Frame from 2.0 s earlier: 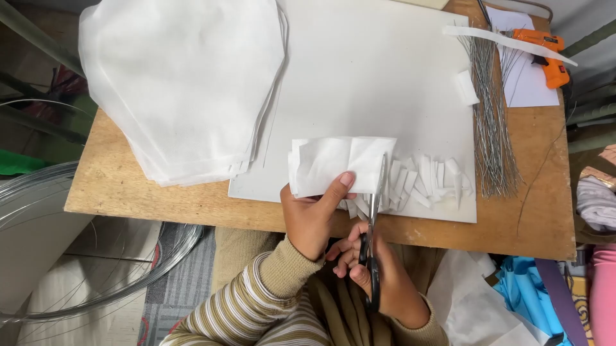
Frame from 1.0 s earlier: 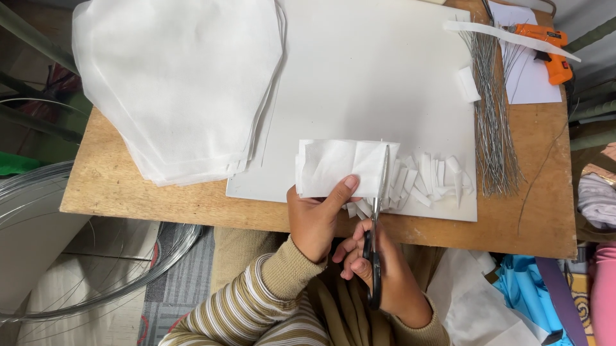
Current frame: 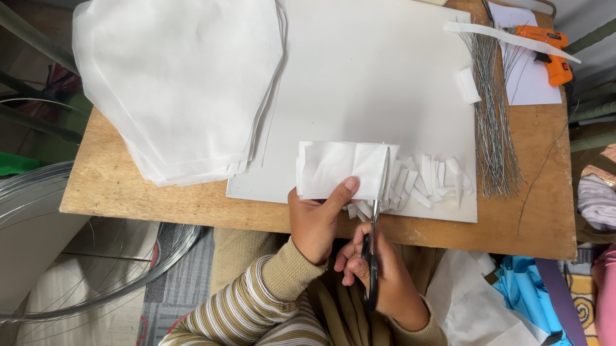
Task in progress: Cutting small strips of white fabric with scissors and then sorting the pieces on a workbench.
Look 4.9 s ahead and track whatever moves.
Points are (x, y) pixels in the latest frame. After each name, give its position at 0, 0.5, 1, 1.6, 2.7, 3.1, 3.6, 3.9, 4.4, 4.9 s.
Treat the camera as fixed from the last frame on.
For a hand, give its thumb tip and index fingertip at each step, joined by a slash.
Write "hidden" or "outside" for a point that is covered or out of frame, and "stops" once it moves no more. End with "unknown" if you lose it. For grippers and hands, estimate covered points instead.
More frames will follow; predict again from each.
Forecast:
black-handled scissors: (373, 226) (373, 223) (378, 223) (382, 214) (366, 225) (367, 224) (376, 223) (376, 220) (359, 231) (362, 229)
folded white fabric piece: (346, 170) (344, 169) (346, 176) (348, 176) (344, 172) (343, 169) (350, 181) (348, 181) (325, 164) (338, 172)
left hand: (355, 179)/(351, 180) (352, 179)/(350, 183) (356, 185)/(352, 185) (359, 188)/(354, 190) (356, 181)/(354, 185) (356, 180)/(354, 180) (366, 193)/(354, 212) (365, 192)/(358, 199) (350, 174)/(341, 189) (359, 181)/(351, 199)
right hand: (354, 256)/(355, 249) (349, 253)/(361, 252) (362, 257)/(360, 247) (356, 238)/(366, 244) (346, 257)/(349, 248) (342, 254)/(352, 255) (359, 253)/(358, 248) (352, 246)/(359, 248) (342, 276)/(341, 249) (344, 263)/(343, 240)

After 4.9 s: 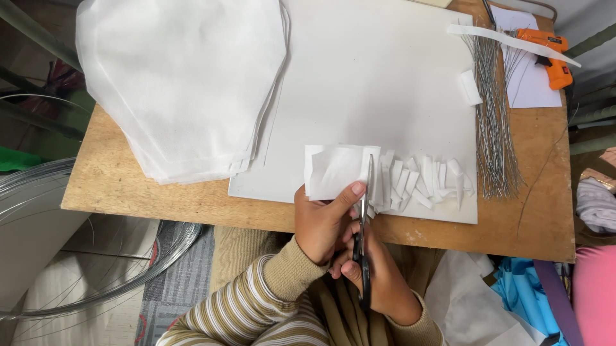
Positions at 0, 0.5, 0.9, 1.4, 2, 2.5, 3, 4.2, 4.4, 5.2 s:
black-handled scissors: (363, 229) (364, 229) (364, 225) (368, 223) (378, 223) (375, 225) (374, 247) (367, 232) (367, 232) (437, 200)
folded white fabric piece: (341, 172) (343, 173) (342, 169) (347, 168) (355, 182) (348, 190) (333, 212) (336, 197) (334, 196) (342, 204)
left hand: (361, 181)/(353, 199) (363, 184)/(355, 196) (362, 183)/(356, 187) (339, 168)/(320, 195) (349, 187)/(350, 167) (344, 181)/(343, 177) (327, 216)/(314, 218) (339, 196)/(335, 168) (337, 195)/(332, 164) (345, 206)/(340, 181)
right hand: (345, 263)/(344, 240) (341, 262)/(347, 246) (339, 254)/(352, 254) (347, 255)/(353, 251) (362, 257)/(361, 248) (355, 258)/(361, 250) (340, 263)/(384, 229) (353, 271)/(357, 261) (350, 272)/(358, 262) (376, 236)/(393, 211)

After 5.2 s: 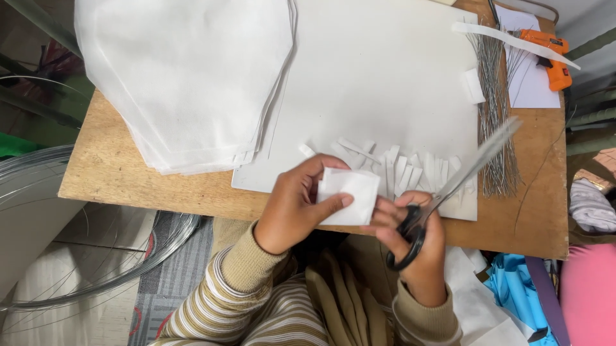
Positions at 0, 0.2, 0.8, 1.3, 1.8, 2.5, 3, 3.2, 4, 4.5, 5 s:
black-handled scissors: (443, 195) (459, 195) (509, 237) (448, 247) (494, 220) (468, 189) (454, 195) (454, 189) (495, 189) (489, 190) (473, 178)
folded white fabric piece: (348, 197) (359, 206) (365, 208) (364, 206) (360, 206) (360, 209) (351, 208) (353, 211) (376, 198) (368, 195) (368, 215)
left hand: (352, 200)/(347, 174) (362, 209)/(361, 204) (358, 221)/(357, 219) (355, 217)/(360, 216) (349, 204)/(351, 202) (368, 210)/(355, 201) (349, 194)/(339, 178) (359, 205)/(348, 187) (363, 216)/(362, 177) (367, 216)/(357, 173) (354, 218)/(357, 218)
right hand: (381, 230)/(397, 206) (377, 209)/(412, 204) (409, 231)/(450, 222) (385, 214)/(427, 222) (397, 212)/(439, 214) (387, 214)/(426, 203) (370, 208)/(412, 208) (377, 201)/(417, 203) (406, 185)/(446, 198) (399, 189)/(439, 199) (399, 196)/(429, 199)

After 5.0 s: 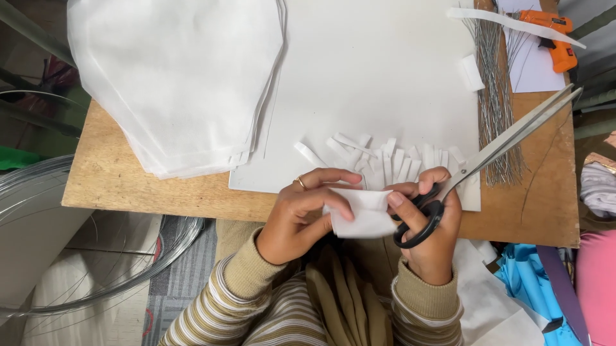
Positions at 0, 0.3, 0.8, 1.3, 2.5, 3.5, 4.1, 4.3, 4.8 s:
black-handled scissors: (469, 169) (499, 165) (459, 165) (404, 178) (451, 169) (465, 148) (482, 148) (488, 188) (418, 168)
folded white fabric piece: (363, 211) (369, 216) (345, 222) (330, 202) (346, 195) (354, 202) (351, 198) (326, 173) (356, 170)
left hand: (348, 216)/(350, 216) (340, 246)/(340, 252) (341, 190)/(349, 177) (321, 169)/(314, 180) (360, 206)/(330, 158) (349, 232)/(364, 194) (341, 222)/(325, 147) (318, 198)/(302, 145) (349, 245)/(345, 177)
right hand: (395, 191)/(425, 193) (422, 175)/(456, 181) (387, 185)/(421, 185) (348, 207)/(382, 199) (373, 177)/(415, 183) (394, 161)/(429, 164) (398, 160)/(439, 165) (411, 171)/(459, 183) (360, 190)/(394, 188)

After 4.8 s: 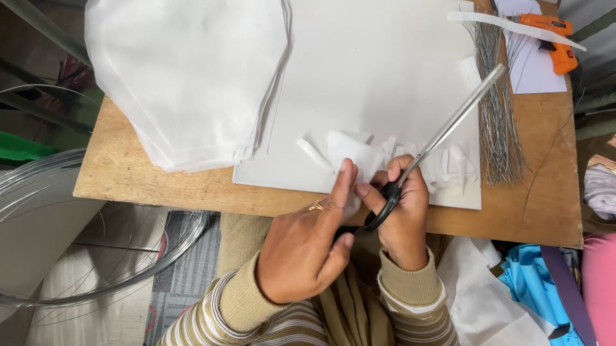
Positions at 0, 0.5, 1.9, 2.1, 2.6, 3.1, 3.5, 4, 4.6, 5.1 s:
black-handled scissors: (416, 162) (414, 155) (390, 261) (426, 244) (435, 188) (452, 179) (459, 173) (464, 168) (467, 175) (350, 241)
folded white fabric piece: (355, 163) (342, 197) (337, 189) (344, 187) (360, 191) (364, 197) (358, 197) (365, 199) (358, 193) (332, 168)
left hand: (348, 235)/(344, 168) (354, 205)/(344, 193) (343, 184)/(337, 181) (349, 189)/(348, 178) (348, 194)/(358, 168) (343, 209)/(362, 170) (327, 185)/(348, 163) (352, 208)/(366, 215) (343, 210)/(356, 182) (335, 186)/(328, 157)
right hand: (359, 184)/(393, 182) (362, 190)/(391, 183) (356, 218)/(382, 238) (370, 212)/(398, 225) (378, 189)/(411, 197) (383, 185)/(425, 186) (382, 188)/(426, 188) (391, 182)/(433, 186) (406, 194)/(426, 189) (335, 284)/(337, 260)

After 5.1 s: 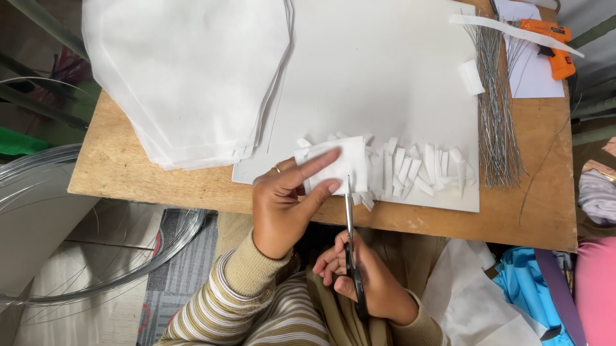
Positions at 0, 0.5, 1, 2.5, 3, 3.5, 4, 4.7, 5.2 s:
black-handled scissors: (350, 240) (364, 224) (367, 225) (367, 229) (353, 229) (356, 225) (358, 223) (366, 221) (371, 212)
folded white fabric piece: (335, 166) (340, 172) (343, 172) (330, 163) (331, 167) (337, 169) (337, 169) (347, 183) (344, 172)
left hand: (338, 184)/(332, 155) (349, 192)/(341, 160) (351, 192)/(342, 156) (344, 180)/(333, 144) (346, 188)/(336, 148) (353, 192)/(344, 149) (355, 193)/(343, 145) (350, 192)/(352, 167) (348, 183)/(345, 154)
right hand: (336, 282)/(337, 259) (347, 261)/(348, 245) (344, 258)/(357, 253) (351, 270)/(350, 251) (338, 265)/(341, 253) (342, 257)/(344, 249) (337, 251)/(352, 253) (350, 257)/(355, 251) (348, 237)/(355, 243)

